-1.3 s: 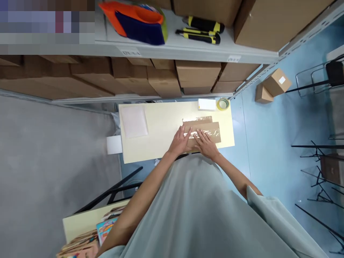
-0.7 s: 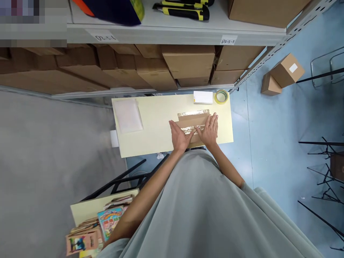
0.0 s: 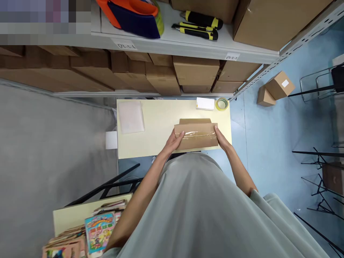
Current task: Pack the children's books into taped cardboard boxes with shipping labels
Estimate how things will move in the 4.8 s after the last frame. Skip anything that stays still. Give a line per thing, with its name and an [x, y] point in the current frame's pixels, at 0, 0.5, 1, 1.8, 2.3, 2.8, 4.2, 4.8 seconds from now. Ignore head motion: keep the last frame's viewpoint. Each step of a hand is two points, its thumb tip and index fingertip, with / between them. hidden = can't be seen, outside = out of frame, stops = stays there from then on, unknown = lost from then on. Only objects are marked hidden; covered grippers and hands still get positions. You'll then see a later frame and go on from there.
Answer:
labeled cardboard box: [196, 135] [185, 124] [186, 127] [184, 130] [182, 130] [181, 131] [184, 131] [190, 132]
left hand: [183, 131]/[182, 126] [162, 141]/[159, 127] [163, 134]/[159, 127] [158, 137]/[155, 132] [162, 139]/[151, 128] unknown
right hand: [216, 125]/[210, 122] [198, 138]/[202, 126] [194, 129]/[196, 127] [196, 134]/[199, 135] [192, 135]/[200, 125] [207, 133]/[205, 130] [196, 145]/[196, 118] [197, 144]/[197, 121]

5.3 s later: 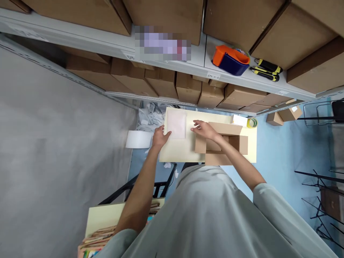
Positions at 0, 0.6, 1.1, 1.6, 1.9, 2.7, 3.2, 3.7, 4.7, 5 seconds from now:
book wrapped in white foam: [176, 125] [176, 125] [202, 136] [228, 147] [236, 150] [245, 148] [246, 151] [255, 147] [249, 148] [246, 146]
left hand: [170, 132]/[164, 126] [169, 129]/[170, 128] [197, 139]/[197, 133] [228, 149]/[221, 144] [235, 151]/[228, 146] [244, 151]/[234, 146] [241, 156]/[234, 150] [247, 165]/[243, 148] [231, 146]/[222, 144] [229, 146]/[221, 145]
right hand: [190, 129]/[191, 122] [176, 126]/[178, 124] [211, 143]/[208, 138] [243, 139]/[239, 137] [246, 136]/[242, 140] [247, 146]/[244, 140] [249, 149]/[243, 144] [239, 156]/[238, 145] [242, 149]/[239, 140] [241, 145]/[237, 138]

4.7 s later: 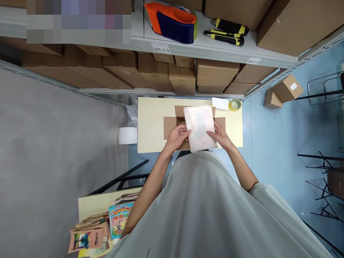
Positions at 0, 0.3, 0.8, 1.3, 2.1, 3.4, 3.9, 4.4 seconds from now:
labeled cardboard box: [182, 123] [182, 123] [194, 129] [195, 131] [195, 129] [195, 124] [196, 124] [197, 129]
book wrapped in white foam: [200, 128] [198, 126] [196, 127] [192, 132] [196, 125] [196, 125] [196, 125] hidden
left hand: [193, 130]/[189, 130] [193, 131]/[189, 131] [182, 126]/[174, 121] [169, 132]/[166, 129] [170, 131]/[167, 128] [181, 133]/[167, 111] [180, 130]/[167, 108] [181, 131]/[181, 126]
right hand: [206, 132]/[207, 123] [206, 128]/[205, 121] [206, 123]/[199, 119] [201, 128]/[194, 126] [227, 124]/[228, 120] [211, 131]/[219, 113] [212, 128]/[217, 110] [213, 130]/[213, 128]

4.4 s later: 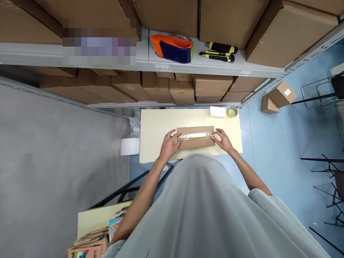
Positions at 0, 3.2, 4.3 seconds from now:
labeled cardboard box: [196, 137] [186, 133] [187, 133]
left hand: [181, 139]/[181, 135] [169, 132]/[167, 131] [169, 133]/[167, 132]
right hand: [212, 137]/[212, 135] [198, 127]/[202, 121] [164, 55]/[179, 45]

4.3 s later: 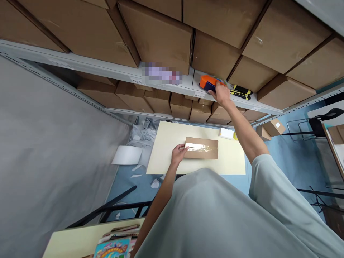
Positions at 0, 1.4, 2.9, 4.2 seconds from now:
orange and blue tape dispenser: [211, 85] [207, 148] stops
left hand: [189, 146]/[185, 145] [195, 144]/[196, 148] stops
right hand: [206, 89]/[215, 84] [209, 153]/[211, 150] [205, 153]/[208, 151] [207, 152]/[209, 151]

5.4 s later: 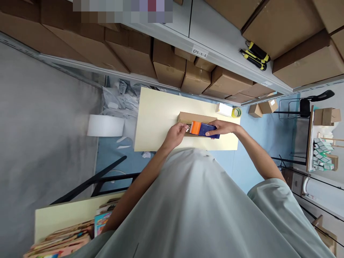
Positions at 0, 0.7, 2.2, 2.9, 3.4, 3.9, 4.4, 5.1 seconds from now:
orange and blue tape dispenser: [205, 130] [201, 129] [203, 134] [194, 125] [192, 124] [192, 126] [194, 127] [200, 128]
left hand: [189, 126]/[187, 128] [182, 124]/[181, 127] [165, 138]/[166, 139] [174, 126]/[171, 128] [177, 125]/[172, 127] [181, 126]/[176, 125] [194, 141]/[181, 113] [195, 139]/[182, 111]
right hand: [206, 138]/[209, 135] [203, 137]/[207, 135] [203, 144]/[210, 139] [192, 133]/[201, 130] [189, 132]/[198, 128] [190, 133]/[197, 130] [190, 135]/[197, 131] [194, 136]/[200, 133]

